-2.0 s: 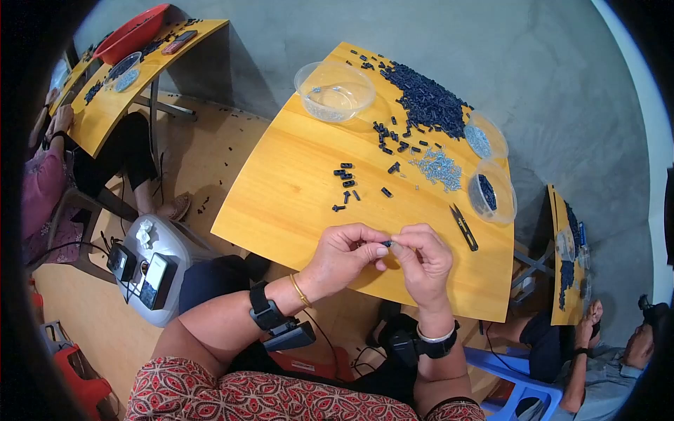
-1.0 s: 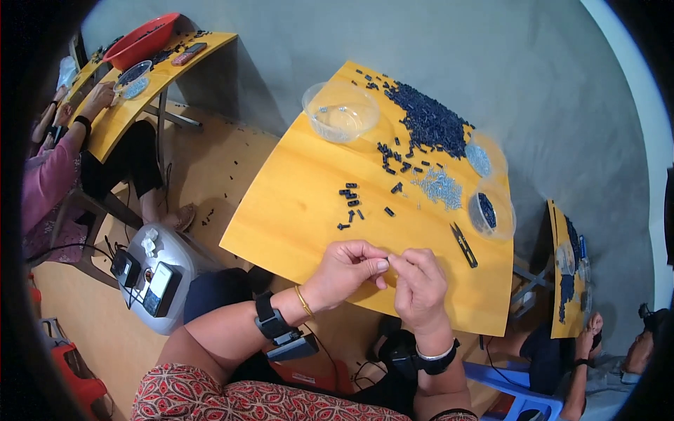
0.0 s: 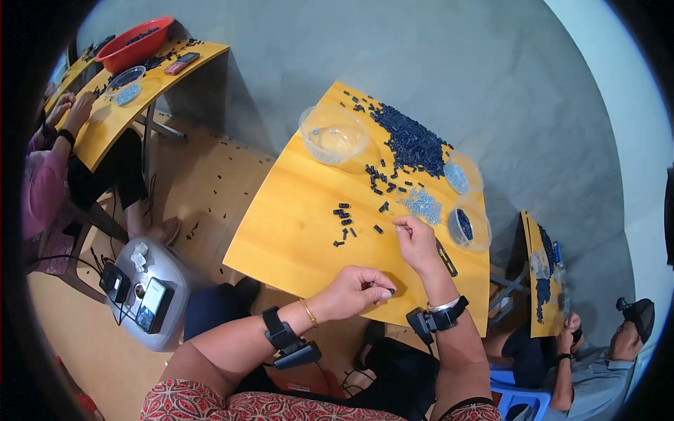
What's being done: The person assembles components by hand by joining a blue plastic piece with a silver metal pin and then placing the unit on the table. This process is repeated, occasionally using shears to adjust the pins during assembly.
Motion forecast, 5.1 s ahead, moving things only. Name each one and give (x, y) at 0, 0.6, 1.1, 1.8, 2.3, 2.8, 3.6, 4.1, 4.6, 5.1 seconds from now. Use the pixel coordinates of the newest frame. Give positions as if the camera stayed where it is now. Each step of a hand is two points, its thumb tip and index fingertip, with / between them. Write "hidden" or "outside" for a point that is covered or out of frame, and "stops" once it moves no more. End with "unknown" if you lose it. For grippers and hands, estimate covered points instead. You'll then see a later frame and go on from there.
dark blue plastic sleeve: (392, 292) (391, 286) (390, 285) (393, 286) (392, 286) (391, 285) (386, 279) (381, 272) stops
dark blue plastic insert: hidden hidden hidden hidden hidden hidden (402, 226) (397, 269) (392, 272) (389, 273)
dark blue plastic sleeve: (383, 207) (381, 207) (352, 214) stops
left hand: (386, 296)/(390, 293) (386, 290)/(391, 289) (387, 290)/(390, 289) (388, 290)/(393, 289) (387, 291)/(391, 290) (387, 290)/(391, 289) (383, 285)/(387, 283) (378, 276)/(384, 274) stops
right hand: (399, 228)/(396, 223) (390, 207)/(386, 202) (395, 207)/(394, 205) (364, 203)/(358, 194) (392, 200)/(383, 190) (383, 191)/(377, 185) (406, 229)/(402, 224) (403, 272)/(400, 265) (399, 276)/(397, 268) (394, 276)/(394, 269)

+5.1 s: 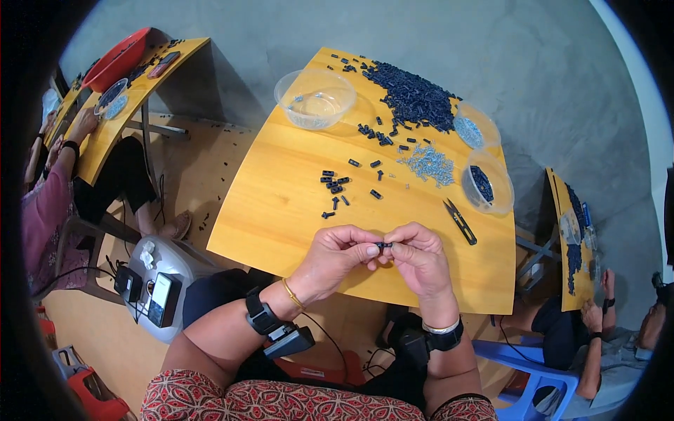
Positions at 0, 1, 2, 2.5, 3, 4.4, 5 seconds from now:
left hand: (373, 250)/(379, 245) (374, 250)/(378, 248) (374, 250)/(379, 241) (380, 255)/(386, 246) (385, 261)/(389, 254) (383, 262)/(384, 263) (382, 262)/(384, 265)
right hand: (393, 249)/(393, 240) (390, 258)/(382, 238) (388, 250)/(387, 248) (390, 256)/(388, 253) (397, 260)/(396, 259) (403, 234)/(397, 229) (397, 240)/(397, 244)

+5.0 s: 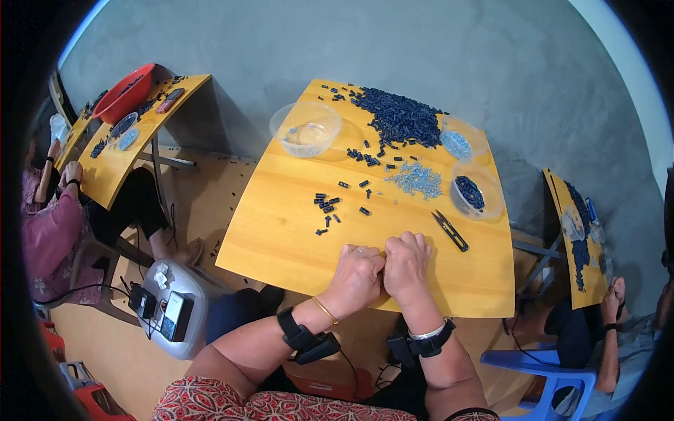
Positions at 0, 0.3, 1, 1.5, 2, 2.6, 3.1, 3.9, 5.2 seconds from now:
black thread shears: (451, 230) (451, 230) (451, 230) (451, 230) (451, 230) (451, 230) (451, 230) (444, 229) (399, 248)
dark blue plastic sleeve: hidden hidden (365, 231) (372, 241) (380, 241) (379, 239) (384, 243) (383, 240) (377, 232)
dark blue plastic insert: hidden hidden hidden hidden (387, 243) (387, 241) (390, 242) (388, 238) (382, 230)
left hand: (375, 274)/(376, 277) (374, 274)/(374, 277) (365, 235)/(370, 236) (360, 233)/(374, 240) (367, 239)/(382, 241) (367, 242)/(378, 236) (374, 248)/(383, 242) (372, 245)/(383, 249) (370, 240)/(376, 238)
right hand: (388, 253)/(388, 257) (387, 255)/(387, 258) (395, 242)/(390, 237) (387, 247)/(389, 239) (389, 250)/(393, 244) (391, 247)/(393, 246) (393, 248)/(396, 244) (449, 246)/(456, 240) (401, 259)/(398, 241)

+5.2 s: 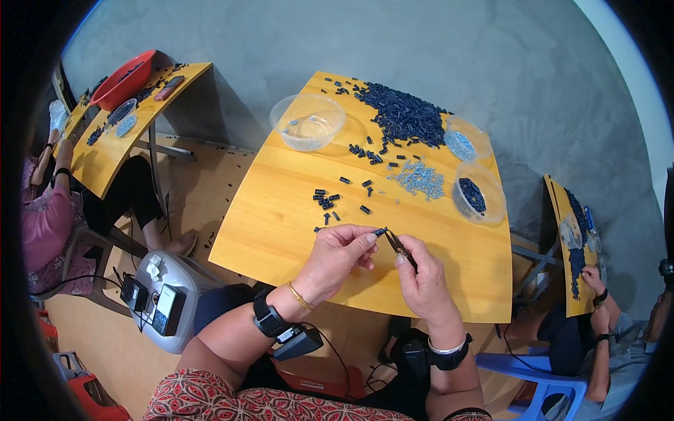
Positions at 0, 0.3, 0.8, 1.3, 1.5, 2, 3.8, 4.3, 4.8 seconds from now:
black thread shears: (401, 249) (397, 253) (392, 252) (389, 251) (389, 249) (390, 248) (441, 247) stops
dark blue plastic sleeve: (379, 232) (378, 237) (375, 238) (376, 238) (376, 236) (379, 234) (382, 247) (382, 261) hidden
left hand: (371, 239)/(377, 238) (372, 244)/(378, 240) (373, 247)/(377, 242) (371, 247)/(372, 243) (371, 247)/(372, 240) (371, 244)/(372, 236) (383, 255)/(388, 248) (377, 267)/(374, 265) (377, 277)/(377, 275)
right hand: (402, 261)/(400, 242) (398, 263)/(396, 234) (394, 264)/(388, 231) (394, 266)/(388, 231) (394, 265)/(389, 232) (394, 262)/(392, 228) (390, 258)/(391, 253) (387, 259)/(392, 264) (394, 254)/(394, 253)

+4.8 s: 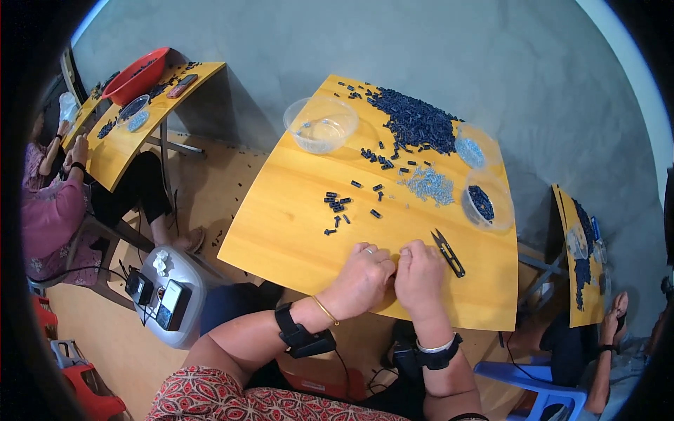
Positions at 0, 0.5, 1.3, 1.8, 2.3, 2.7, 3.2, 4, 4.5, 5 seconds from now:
left hand: (385, 280)/(385, 278) (383, 278)/(385, 278) (385, 244)/(386, 248) (388, 247)/(392, 256) (396, 259)/(400, 261) (391, 257)/(396, 262) (392, 255)/(395, 258) (388, 249)/(390, 260) (389, 251)/(395, 264) (390, 255)/(396, 257)

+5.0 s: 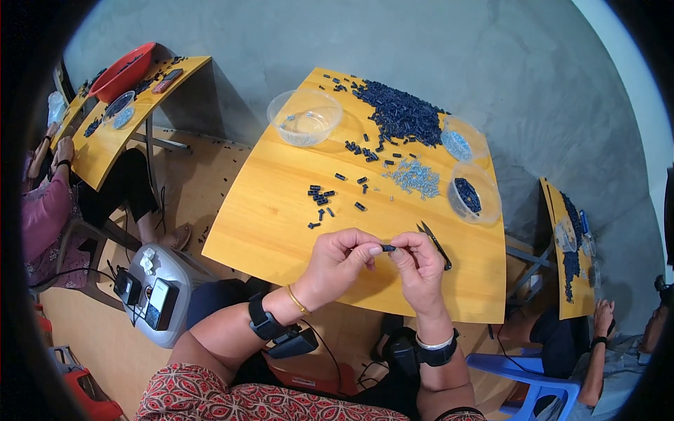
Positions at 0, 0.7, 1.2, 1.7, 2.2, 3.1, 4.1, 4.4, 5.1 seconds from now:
dark blue plastic sleeve: (386, 248) (391, 248) (489, 192) hidden hidden hidden hidden hidden hidden
dark blue plastic sleeve: (359, 206) (359, 206) (359, 206) (352, 204) (344, 202) (347, 251) hidden hidden hidden
left hand: (374, 250)/(379, 251) (377, 248)/(382, 251) (390, 273)/(389, 272) (373, 308)/(371, 304) (362, 274)/(368, 278) (353, 253)/(359, 262) (355, 259)/(363, 264) stops
right hand: (392, 251)/(392, 246) (396, 250)/(398, 242) (488, 197)/(491, 189) (354, 202)/(353, 194) (362, 211)/(361, 205) (400, 170)/(396, 168) (369, 160)/(368, 157) (368, 166)/(369, 161) (352, 159)/(351, 158)

